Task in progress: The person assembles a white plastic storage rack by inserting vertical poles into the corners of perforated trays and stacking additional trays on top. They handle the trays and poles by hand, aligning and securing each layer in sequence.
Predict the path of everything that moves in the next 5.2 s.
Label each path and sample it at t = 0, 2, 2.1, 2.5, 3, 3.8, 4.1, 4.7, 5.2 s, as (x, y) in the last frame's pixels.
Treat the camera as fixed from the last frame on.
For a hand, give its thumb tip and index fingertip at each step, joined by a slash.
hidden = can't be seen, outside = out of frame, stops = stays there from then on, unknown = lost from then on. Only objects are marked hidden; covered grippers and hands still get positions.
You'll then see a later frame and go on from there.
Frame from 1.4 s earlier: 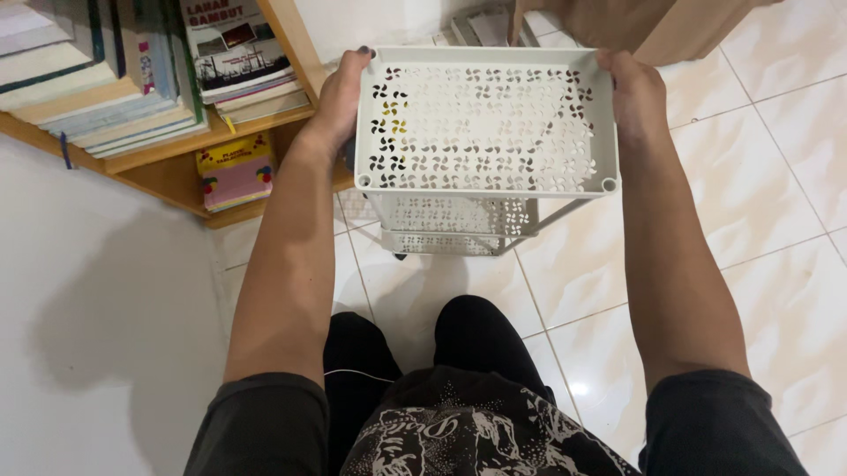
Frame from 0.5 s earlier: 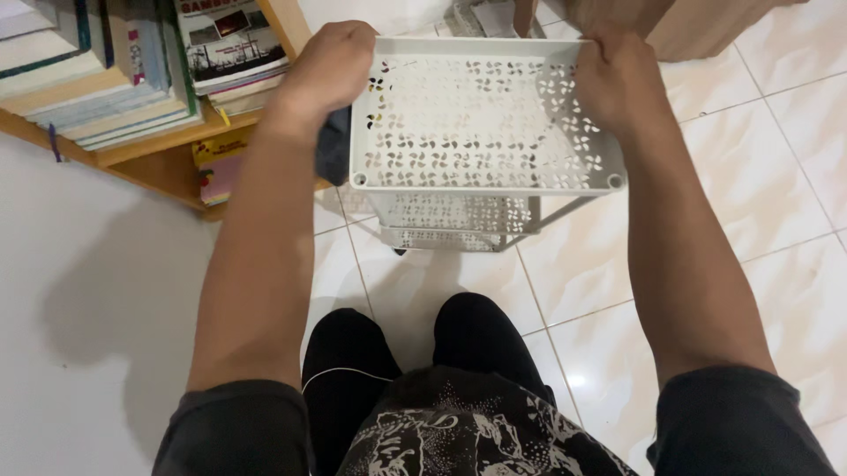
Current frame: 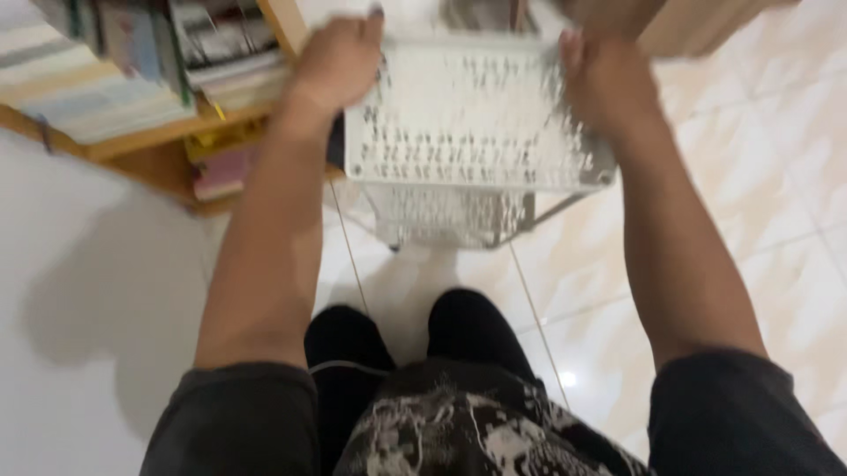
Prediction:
gray and yellow cloth: (336, 139) (328, 99) (340, 97) (374, 92) (424, 84) (436, 82) (433, 89) (438, 44) (439, 43)
left hand: (379, 15)/(373, 46) (416, 22)/(396, 31) (414, 14)/(399, 19) (417, 15)/(406, 17) (432, 23)/(409, 41) (434, 8)/(416, 28) (440, 22)/(420, 42) outside outside

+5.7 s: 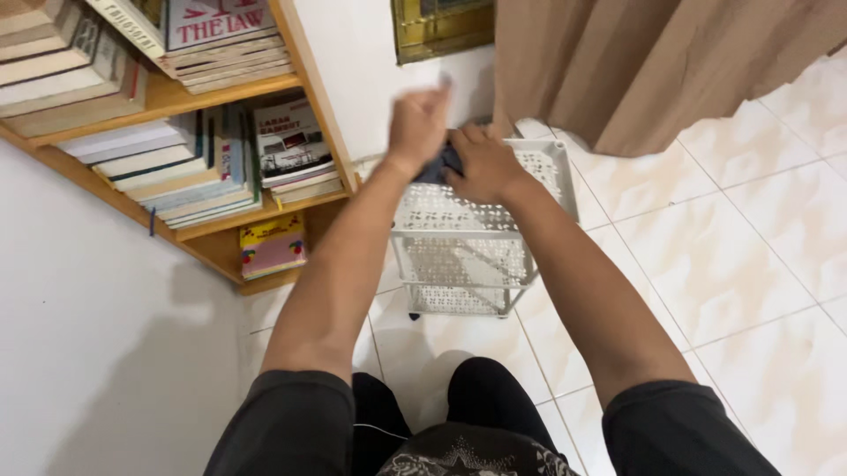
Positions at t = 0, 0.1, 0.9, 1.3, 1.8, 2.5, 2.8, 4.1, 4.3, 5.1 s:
white plastic tiered rack: (470, 225) (471, 232) (469, 219) (433, 175) (440, 166) (422, 126) (409, 108) (396, 78) (403, 88) (386, 75)
gray and yellow cloth: (439, 165) (427, 167) (433, 144) (576, 121) (529, 202) (514, 169) (504, 150) (493, 239) (517, 238) (512, 295)
stack of perforated trays: (481, 156) (481, 156) (481, 156) (481, 156) (481, 156) (481, 156) hidden (496, 165) (505, 171) (492, 229)
left hand: (441, 89)/(437, 113) (433, 83)/(429, 109) (455, 225)/(442, 197) (437, 191)/(428, 157) (426, 161)/(449, 138) (385, 111)/(412, 91) (384, 112)/(402, 87) (387, 139)/(379, 102) (388, 145)/(384, 108) (371, 143)/(362, 105)
right hand: (447, 177)/(448, 134) (444, 179)/(443, 137) (483, 110)/(476, 88) (620, 60)/(622, 61) (513, 163)/(549, 130) (495, 110)/(501, 80) (493, 89)/(495, 77) (520, 200)/(539, 202) (524, 199)/(538, 202) (522, 258)/(525, 258)

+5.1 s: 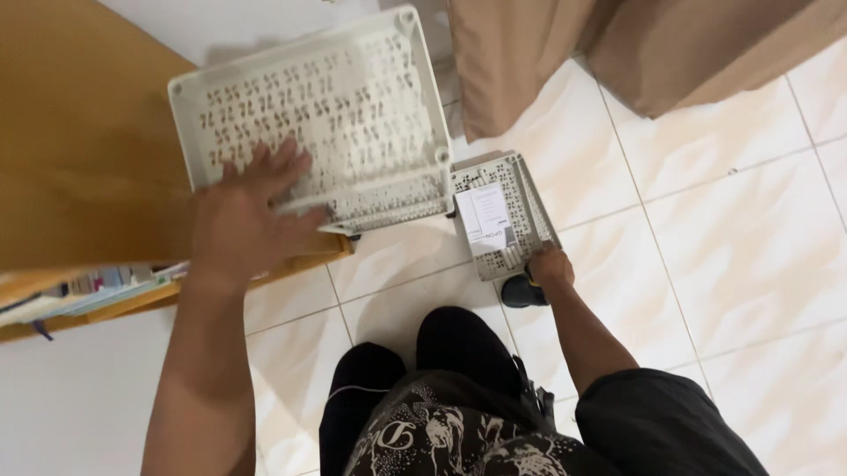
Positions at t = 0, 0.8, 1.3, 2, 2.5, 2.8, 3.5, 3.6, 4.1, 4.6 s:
white plastic tiered rack: (324, 139) (347, 147) (349, 154) (301, 204) stops
gray and yellow cloth: (523, 288) (520, 299) (541, 291) (446, 302) (501, 289) (494, 292) (523, 323) (525, 325) (460, 324) (415, 302)
stack of perforated trays: (506, 218) (475, 274) stops
large printed paper slip: (486, 218) (509, 212) (510, 229) (381, 310) (263, 253) (290, 268) (279, 275) (278, 276) (267, 283) (267, 283)
small white paper slip: hidden hidden hidden (477, 240) (477, 240) (477, 240) (496, 268) (501, 268) (399, 311) (279, 308)
left hand: (322, 218)/(302, 160) (337, 219)/(319, 166) (342, 210)/(322, 155) (367, 319)/(368, 292) (276, 288)/(268, 272) (327, 281)/(321, 253) (351, 327)/(341, 300) (361, 327)/(351, 304) (398, 326)/(398, 297) (321, 292)/(326, 292)
right hand: (539, 247)/(544, 242) (505, 230)/(541, 220) (537, 247)/(545, 245) (431, 306)/(417, 300) (495, 255)/(505, 247) (495, 265)/(507, 253) (519, 287)/(527, 257) (522, 282)/(525, 263) (446, 296)/(437, 287) (391, 286)/(397, 275)

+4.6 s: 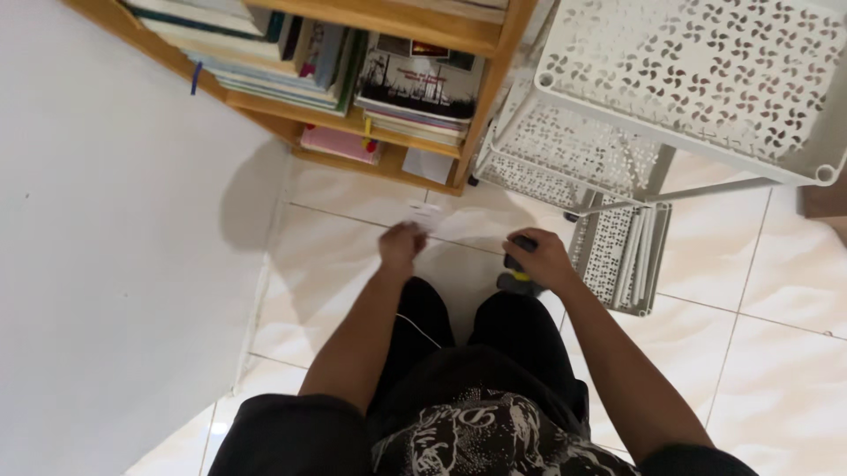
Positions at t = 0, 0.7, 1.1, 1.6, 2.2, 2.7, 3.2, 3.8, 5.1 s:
gray and yellow cloth: (519, 274) (617, 348) (609, 351) (585, 322) (548, 369) (617, 277) (598, 295) (609, 282) (580, 315)
small white paper slip: (423, 217) hidden hidden (443, 188) stops
white plastic pole: (629, 258) (629, 258) (635, 266) (630, 255) (563, 291) (542, 371) (529, 292) (549, 285) (559, 177)
white plastic pole: (642, 258) (642, 258) (651, 269) (642, 262) (573, 311) (529, 388) (541, 297) (585, 335) (486, 253)
left hand: (417, 224)/(420, 226) (428, 204)/(417, 209) (429, 229)/(413, 219) (517, 287)/(517, 270) (574, 269)/(591, 266) (587, 288)/(607, 289) (559, 260)/(582, 265) (590, 268)/(601, 226) (469, 158)/(475, 165)
right hand: (506, 248)/(510, 241) (619, 314)/(630, 307) (609, 298)/(624, 298) (589, 295)/(586, 293) (543, 335)/(528, 330) (653, 274)/(655, 226) (656, 259)/(641, 239) (659, 275)/(634, 256) (578, 320)/(570, 290)

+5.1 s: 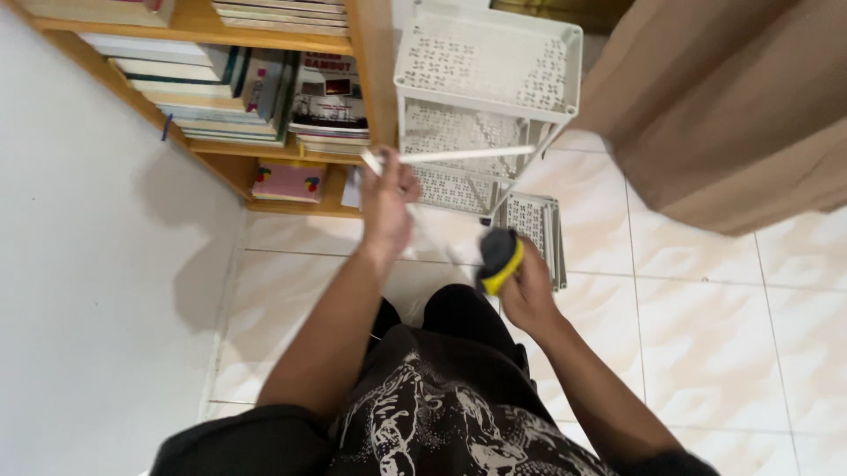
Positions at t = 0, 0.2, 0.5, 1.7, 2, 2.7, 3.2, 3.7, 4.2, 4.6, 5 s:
white plastic tiered rack: (476, 106) (476, 106) (476, 106) (476, 106) (476, 106) (476, 106) (493, 89) (480, 101) (487, 98) stops
gray and yellow cloth: (498, 260) (453, 256) (458, 267) (483, 284) (481, 303) (487, 231) (429, 137) (520, 175) (525, 165) stops
white plastic pole: (457, 155) (509, 177) (497, 205) (495, 229) (539, 219) (725, 106) (617, 64) (609, 76) (705, 31) (683, 42) (652, 42)
white plastic pole: (417, 218) (444, 224) (446, 237) (477, 248) (504, 251) (443, 176) (402, 125) (453, 120) (462, 132) stops
left hand: (392, 149)/(398, 155) (438, 189)/(448, 188) (408, 177)/(421, 186) (485, 206)/(481, 209) (519, 248)/(512, 212) (514, 195)/(519, 191) (513, 133)/(485, 125) (557, 153)/(537, 129) (559, 142)/(547, 138) (554, 142)/(544, 140) (544, 138)/(542, 139)
right hand: (498, 265)/(486, 242) (454, 249)/(453, 218) (461, 263)/(465, 250) (480, 280)/(488, 245) (491, 262)/(486, 252) (670, 125)/(646, 141) (575, 94)/(581, 107) (570, 97)/(574, 111) (677, 48)/(643, 102) (652, 59)/(624, 107) (619, 65)/(611, 109)

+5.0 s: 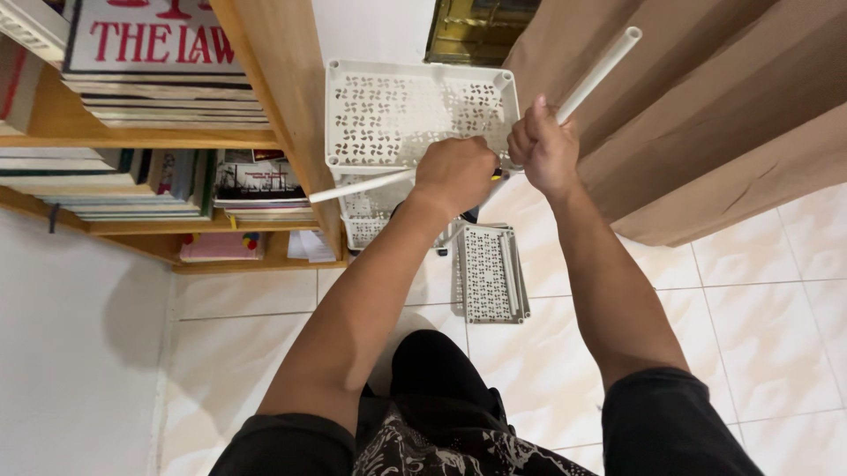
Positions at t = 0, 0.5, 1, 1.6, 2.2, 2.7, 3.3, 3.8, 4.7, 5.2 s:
white plastic tiered rack: (410, 145) (406, 142) (414, 151) (410, 149) (418, 208) (418, 208) (418, 208) (448, 188) (423, 176) (424, 175)
gray and yellow cloth: (471, 206) (468, 209) (475, 211) (472, 212) (456, 263) (416, 371) (330, 335) (370, 290) (387, 275) (384, 275)
white plastic pole: (576, 98) (572, 93) (582, 108) (580, 104) (593, 122) stops
white plastic pole: (390, 178) (389, 178) (395, 182) (388, 186) (345, 276) (408, 315) (510, 198) (412, 67) (354, 76) (344, 90)
left hand: (483, 175)/(481, 175) (481, 172)/(479, 174) (483, 178)/(483, 178) (482, 179)/(480, 179) (470, 235)/(466, 227) (365, 291)/(374, 311) (362, 270)/(353, 233) (383, 240)/(332, 182) (350, 188)/(350, 174) (350, 190)/(351, 177)
right hand: (548, 96)/(548, 139) (546, 94)/(546, 135) (544, 98)/(543, 140) (559, 93)/(544, 137) (521, 193)/(532, 182) (435, 320)/(406, 320) (461, 229)/(473, 259) (368, 90)/(356, 111) (318, 69)/(348, 121) (309, 87)/(340, 135)

